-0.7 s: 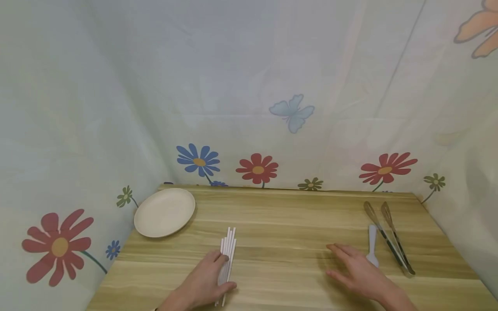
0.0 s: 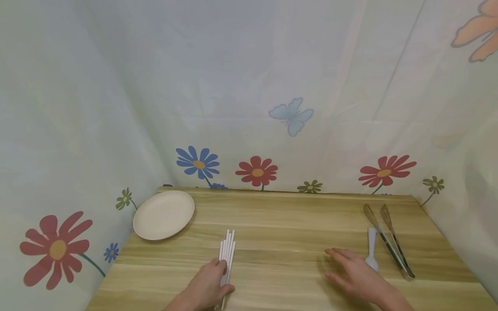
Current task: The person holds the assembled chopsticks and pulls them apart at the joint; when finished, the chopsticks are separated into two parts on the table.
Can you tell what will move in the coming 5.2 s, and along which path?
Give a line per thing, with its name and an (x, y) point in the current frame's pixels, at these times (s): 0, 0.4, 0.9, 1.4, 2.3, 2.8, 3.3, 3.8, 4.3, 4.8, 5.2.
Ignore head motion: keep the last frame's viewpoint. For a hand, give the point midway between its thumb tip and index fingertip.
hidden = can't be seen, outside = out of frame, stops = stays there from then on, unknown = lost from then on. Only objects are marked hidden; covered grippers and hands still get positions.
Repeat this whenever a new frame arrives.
white chopstick half: hidden hidden hidden hidden (231, 268) (236, 262) (244, 258) (249, 255) (254, 253) (259, 254) (262, 255)
white chopstick half: (232, 253) (232, 253) (236, 256) (239, 255) (249, 256) (254, 254) (262, 256) (266, 255) (269, 252) (272, 255) (274, 255)
left hand: (227, 277) (224, 275) (221, 275) (221, 277) (227, 267) (230, 261) (237, 257) (244, 254) (249, 252) (254, 252) (256, 253)
right hand: (319, 259) (317, 261) (309, 261) (300, 259) (284, 255) (277, 254) (272, 252) stops

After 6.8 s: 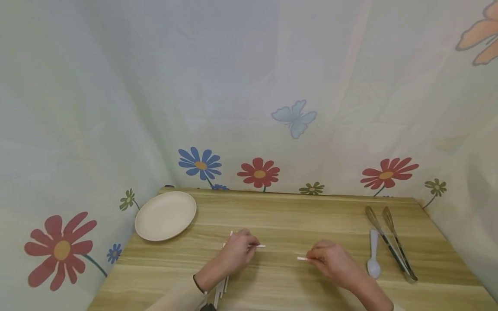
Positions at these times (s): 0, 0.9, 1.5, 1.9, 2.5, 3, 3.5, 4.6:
white chopstick half: (258, 246) (268, 248) (270, 252) (270, 253) (269, 256) (269, 258) (268, 258) (263, 257)
white chopstick half: (305, 258) (307, 273) (309, 279) (310, 283) (309, 291) (308, 296) (307, 300) (308, 304)
left hand: (253, 243) (261, 245) (262, 249) (262, 251) (262, 254) (262, 255) (263, 256) (255, 255)
right hand: (301, 257) (303, 271) (304, 277) (305, 281) (305, 289) (305, 293) (302, 297) (304, 303)

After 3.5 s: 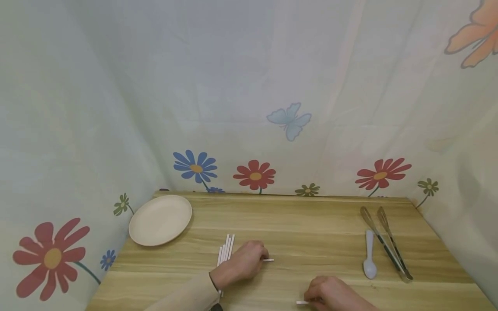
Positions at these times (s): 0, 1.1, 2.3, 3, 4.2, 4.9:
left hand: (260, 258) (252, 257) (240, 268) (235, 271) (225, 270) (220, 268)

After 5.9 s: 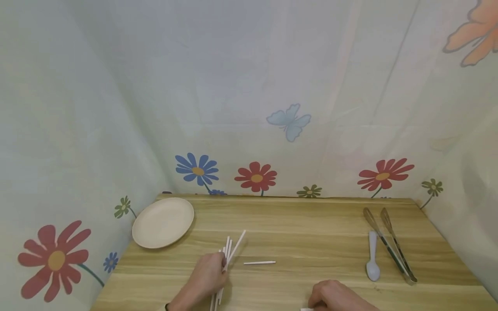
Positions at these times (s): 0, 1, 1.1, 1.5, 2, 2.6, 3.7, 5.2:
white chopstick half: (226, 265) (235, 256) (237, 256) (240, 252) (247, 248) (254, 246) (262, 244) (269, 246)
white chopstick half: (238, 243) (253, 238) (255, 238) (261, 237) (270, 236) (278, 239) (281, 245) (291, 248)
left hand: (220, 268) (230, 257) (231, 256) (235, 252) (240, 248) (246, 245) (254, 242) (260, 242)
right hand: (303, 308) (302, 298) (301, 296) (298, 287) (295, 273) (291, 263) (282, 248) (289, 245)

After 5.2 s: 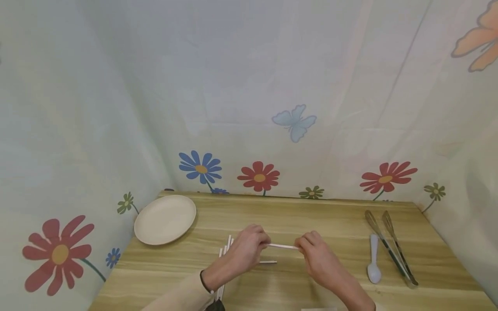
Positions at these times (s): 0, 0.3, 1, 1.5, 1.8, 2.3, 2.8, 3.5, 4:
white chopstick half: (272, 245) (237, 229) (252, 236) (256, 239) (258, 240) (261, 244) (263, 251) (265, 256) (265, 258)
white chopstick half: (293, 248) (327, 242) (317, 247) (317, 252) (317, 255) (315, 264) (316, 272) (317, 279) (316, 283)
left hand: (262, 242) (230, 227) (245, 234) (247, 237) (249, 238) (251, 242) (254, 247) (255, 253) (254, 254)
right hand: (292, 245) (325, 240) (315, 245) (315, 249) (314, 253) (311, 262) (312, 269) (312, 276) (311, 280)

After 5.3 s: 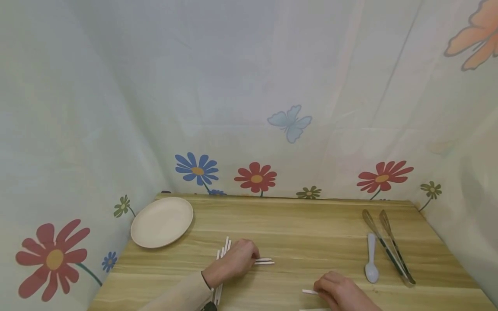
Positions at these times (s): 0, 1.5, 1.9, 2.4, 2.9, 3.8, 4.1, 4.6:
white chopstick half: (312, 292) (311, 303) stops
left hand: (252, 258) (252, 258) (252, 258) (252, 258) (250, 256) (240, 258) (237, 260) (229, 266)
right hand: (309, 290) (308, 299) stops

